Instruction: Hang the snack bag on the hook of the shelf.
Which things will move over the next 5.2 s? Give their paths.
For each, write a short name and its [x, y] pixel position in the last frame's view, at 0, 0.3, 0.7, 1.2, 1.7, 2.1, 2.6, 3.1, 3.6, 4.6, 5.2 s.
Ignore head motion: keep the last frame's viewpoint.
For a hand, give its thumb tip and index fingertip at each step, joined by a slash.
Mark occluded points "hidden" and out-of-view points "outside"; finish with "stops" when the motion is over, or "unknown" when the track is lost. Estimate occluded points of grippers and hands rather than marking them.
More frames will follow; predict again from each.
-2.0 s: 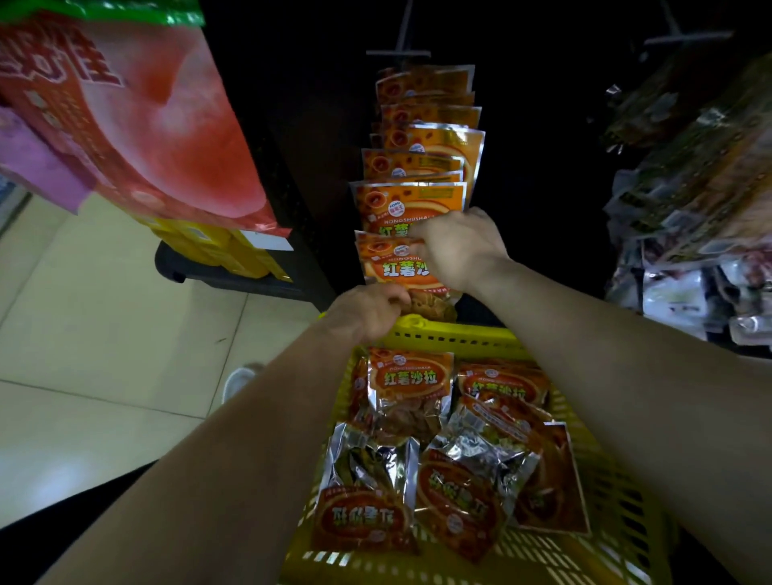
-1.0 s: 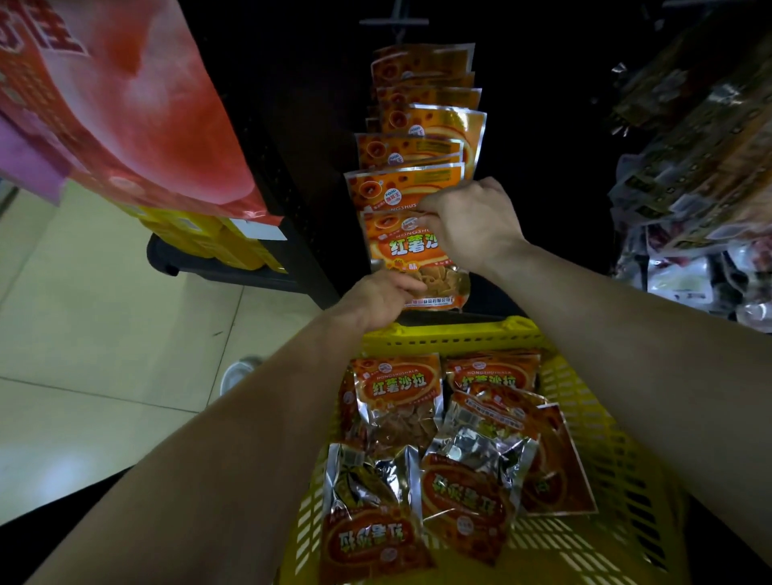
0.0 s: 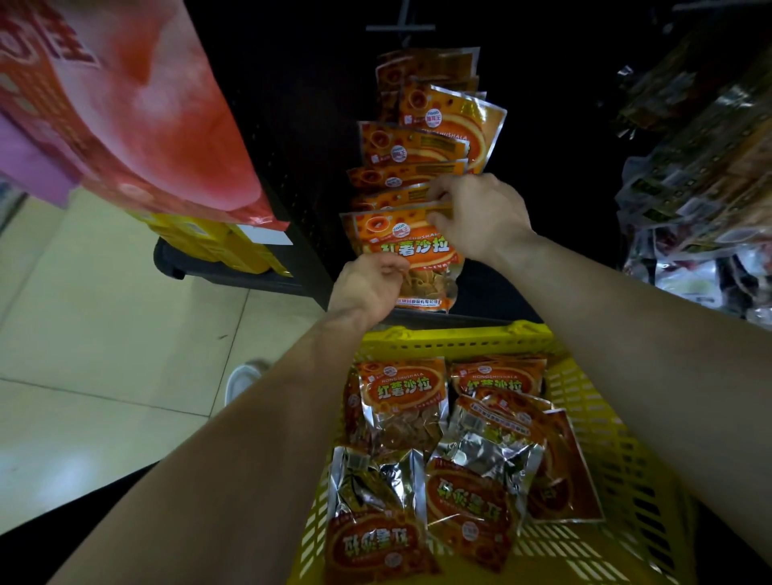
orange snack bag: [408, 257] [407, 253] [415, 257] [431, 257] [428, 244] [439, 263] [417, 338] [417, 338] [417, 338] [417, 338] [415, 273]
orange snack bag: [404, 404] [404, 404] [404, 404] [404, 404] [404, 404] [404, 404] [404, 404] [401, 400] [410, 404] [435, 381] [436, 374]
left hand: [398, 267]/[412, 265] [398, 250]/[405, 231] [408, 257]/[410, 232] [433, 218]/[408, 139] [441, 226]/[416, 126] [451, 244]/[417, 145] [439, 459]/[402, 381] [409, 425]/[371, 388] [405, 419]/[379, 389] [397, 337]/[387, 314] [400, 281]/[395, 246]
right hand: [429, 213]/[430, 193] [428, 236]/[426, 164] [434, 223]/[449, 152] [485, 180]/[516, 152] [442, 135]/[443, 125] [490, 205]/[508, 174] [523, 427]/[524, 390] [422, 406]/[436, 371] [439, 384]/[439, 377] [470, 358]/[474, 329] [480, 350]/[472, 328]

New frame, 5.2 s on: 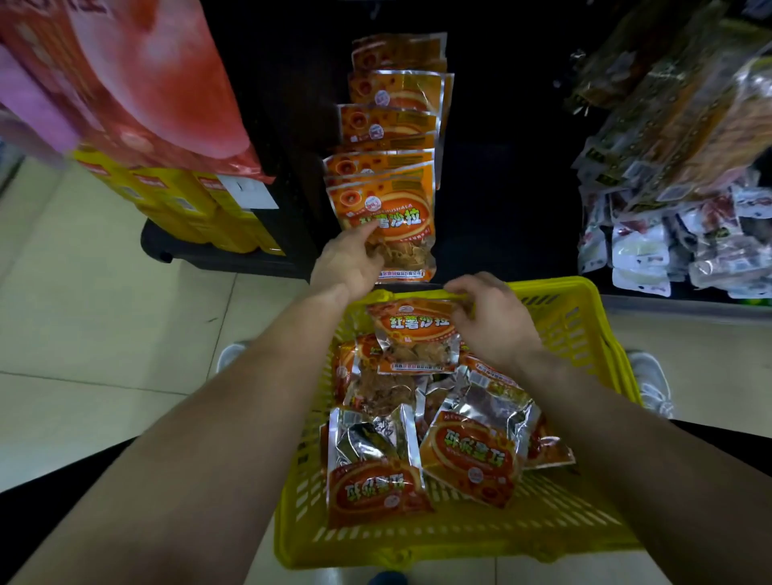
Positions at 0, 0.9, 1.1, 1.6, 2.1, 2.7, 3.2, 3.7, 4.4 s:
orange snack bag: [391, 227] [399, 220] [402, 227] [384, 262] [404, 241] [399, 217] [390, 232] stops
orange snack bag: [416, 334] [418, 333] [418, 333] [418, 333] [418, 333] [418, 333] [418, 333] [419, 332] [453, 386]
left hand: [380, 248]/[375, 216] [390, 207]/[383, 134] [387, 224]/[388, 180] [389, 301]/[396, 279] [375, 228]/[381, 222] [379, 209]/[377, 152] [374, 267]/[362, 213] [416, 363]/[389, 330] [434, 353]/[421, 351]
right hand: [454, 305]/[447, 286] [419, 201]/[443, 131] [412, 222]/[412, 178] [411, 305]/[408, 280] [439, 255]/[460, 207] [385, 251]/[392, 208] [445, 268]/[443, 233] [458, 335]/[465, 321] [482, 360]/[477, 356]

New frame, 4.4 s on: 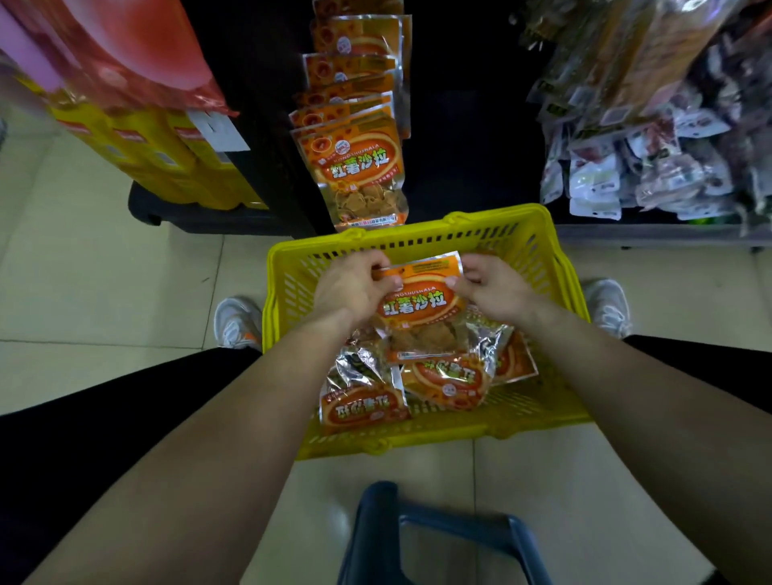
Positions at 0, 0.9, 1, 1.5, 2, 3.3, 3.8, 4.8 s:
orange snack bag: [422, 308] [378, 297] [377, 297] [380, 290] [368, 302] [407, 269] [410, 256] hidden
orange snack bag: [454, 368] [431, 353] [428, 347] [430, 306] [418, 311] [418, 304] [418, 301] [412, 293]
left hand: [402, 277]/[391, 276] [378, 280]/[370, 283] [376, 280]/[368, 283] [369, 266]/[372, 272] [381, 291]/[375, 279] [392, 280]/[385, 272] [386, 259]/[392, 257] [386, 254]/[389, 243]
right hand: [444, 279]/[440, 276] [457, 358]/[441, 339] [453, 355]/[435, 333] [455, 288]/[456, 285] [438, 294]/[444, 300] [433, 275]/[437, 264] [421, 267]/[427, 267] [419, 259]/[436, 263]

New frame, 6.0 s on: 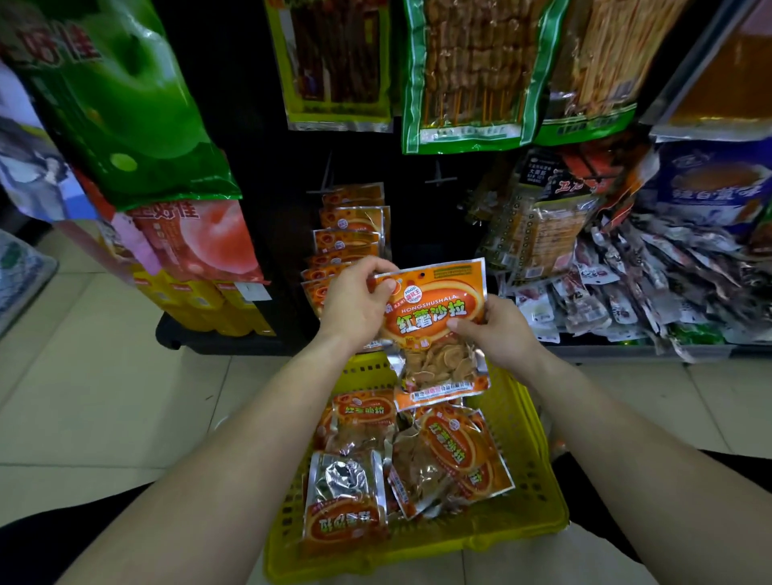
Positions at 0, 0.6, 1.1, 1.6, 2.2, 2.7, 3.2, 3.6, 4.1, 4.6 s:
orange snack bag: [437, 330] [434, 255] [424, 230] stops
orange snack bag: [434, 458] [434, 458] [434, 458] [434, 458] [434, 458] [434, 458] [434, 458] [434, 458] [429, 456] [420, 434]
left hand: [395, 276]/[397, 268] [423, 290]/[417, 274] [427, 284]/[413, 264] [435, 270]/[425, 245] [424, 266]/[417, 239] [435, 271]/[422, 243] [410, 371]/[397, 333] [401, 435]/[389, 408] [422, 439]/[410, 412] [394, 416]/[388, 420]
right hand: [447, 321]/[449, 312] [441, 244]/[449, 241] [429, 223]/[437, 218] [426, 223]/[449, 226] [432, 234]/[437, 232] [437, 236]/[442, 234] [455, 328]/[465, 307] [447, 413]/[459, 390] [445, 422]/[443, 409] [452, 395]/[453, 387]

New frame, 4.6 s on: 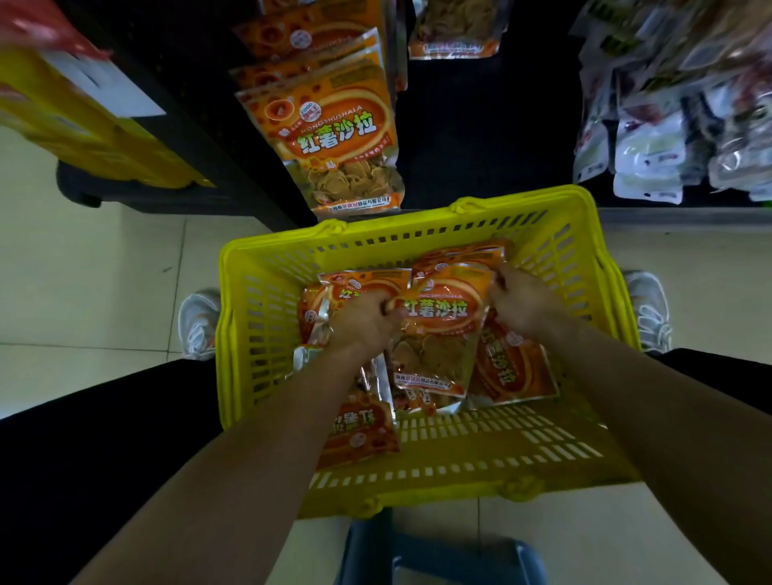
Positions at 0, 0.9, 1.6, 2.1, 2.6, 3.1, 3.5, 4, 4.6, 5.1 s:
orange snack bag: [439, 328] [401, 311] [323, 265] [345, 179] [351, 157] hidden hidden hidden hidden hidden
orange snack bag: [464, 257] [476, 305] [584, 317] [496, 239] [473, 159] [462, 181] [464, 183] [445, 191] [562, 44] [482, 56]
left hand: [406, 306]/[397, 311] [377, 262]/[377, 259] [225, 146]/[240, 143] [298, 88]/[324, 73] outside outside outside [387, 33]/outside [365, 143]/[349, 84] [459, 130]/[452, 112]
right hand: [489, 280]/[490, 268] [483, 285]/[473, 279] [637, 168]/[630, 189] [545, 141]/[523, 145] outside outside outside [476, 105]/[490, 80] outside outside

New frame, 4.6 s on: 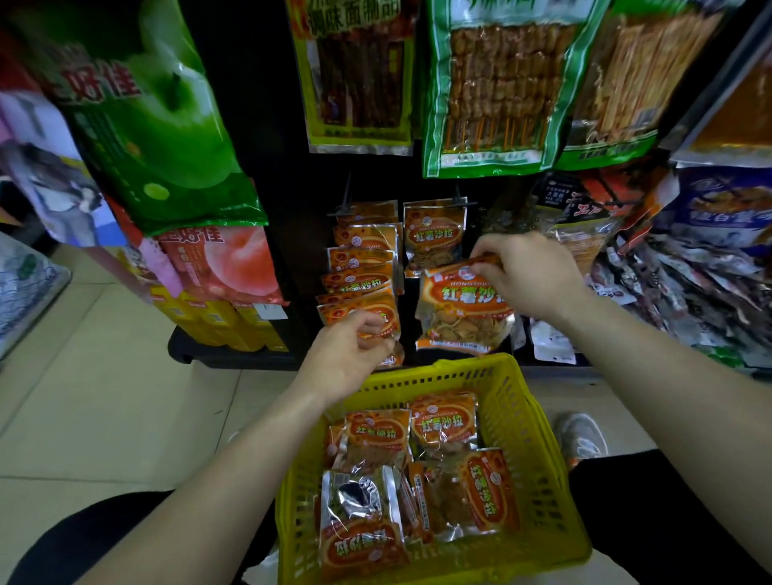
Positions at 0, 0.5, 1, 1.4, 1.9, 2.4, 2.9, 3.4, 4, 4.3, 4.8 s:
orange snack bag: [464, 306] [443, 285] [429, 261] [430, 255] [432, 252] [431, 264] stops
orange snack bag: [361, 520] [361, 520] [361, 520] [361, 520] [361, 520] [361, 520] [361, 520] [361, 520] [361, 520] [361, 528] [382, 457]
orange snack bag: [464, 495] [464, 495] [464, 495] [464, 495] [464, 495] [464, 495] [464, 495] [464, 495] [464, 495] [465, 495] [469, 451]
left hand: [394, 340]/[388, 319] [434, 325]/[430, 315] [447, 305]/[435, 279] [441, 299]/[433, 273] [441, 300]/[432, 272] [441, 313]/[433, 286] [431, 424]/[422, 388] [390, 464]/[387, 430] [386, 487]/[388, 463] [375, 512]/[377, 480] [368, 447]/[360, 430]
right hand: [468, 266]/[469, 258] [445, 257]/[445, 249] [431, 236]/[431, 224] [451, 246]/[454, 228] [441, 267]/[442, 244] [448, 273]/[448, 253] [474, 378]/[470, 347] [459, 462]/[464, 438] [458, 465]/[451, 444] [481, 473]/[456, 449] [466, 428]/[455, 414]

